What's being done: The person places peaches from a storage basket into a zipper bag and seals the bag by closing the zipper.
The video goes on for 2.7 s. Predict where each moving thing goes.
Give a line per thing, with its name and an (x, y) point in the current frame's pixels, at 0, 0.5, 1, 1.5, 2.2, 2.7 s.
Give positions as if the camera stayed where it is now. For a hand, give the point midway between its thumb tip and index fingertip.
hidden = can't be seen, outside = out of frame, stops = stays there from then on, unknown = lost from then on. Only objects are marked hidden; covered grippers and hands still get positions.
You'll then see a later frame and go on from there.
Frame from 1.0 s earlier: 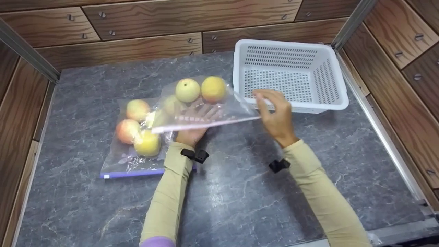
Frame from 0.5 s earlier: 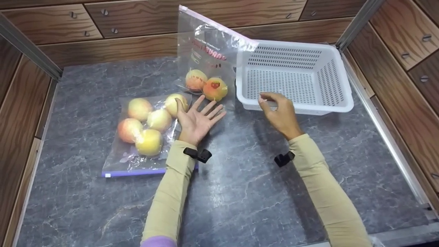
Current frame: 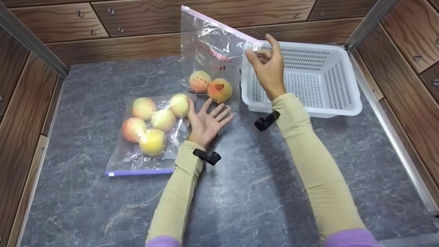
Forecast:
clear pink-zipper bag with two peaches: (214, 60) (208, 75) (212, 97) (211, 114) (220, 128) (221, 128)
left hand: (208, 103) (214, 105) (218, 118) (209, 135) (224, 169) (226, 168)
right hand: (260, 50) (251, 87) (253, 121) (255, 143) (267, 141) (292, 114)

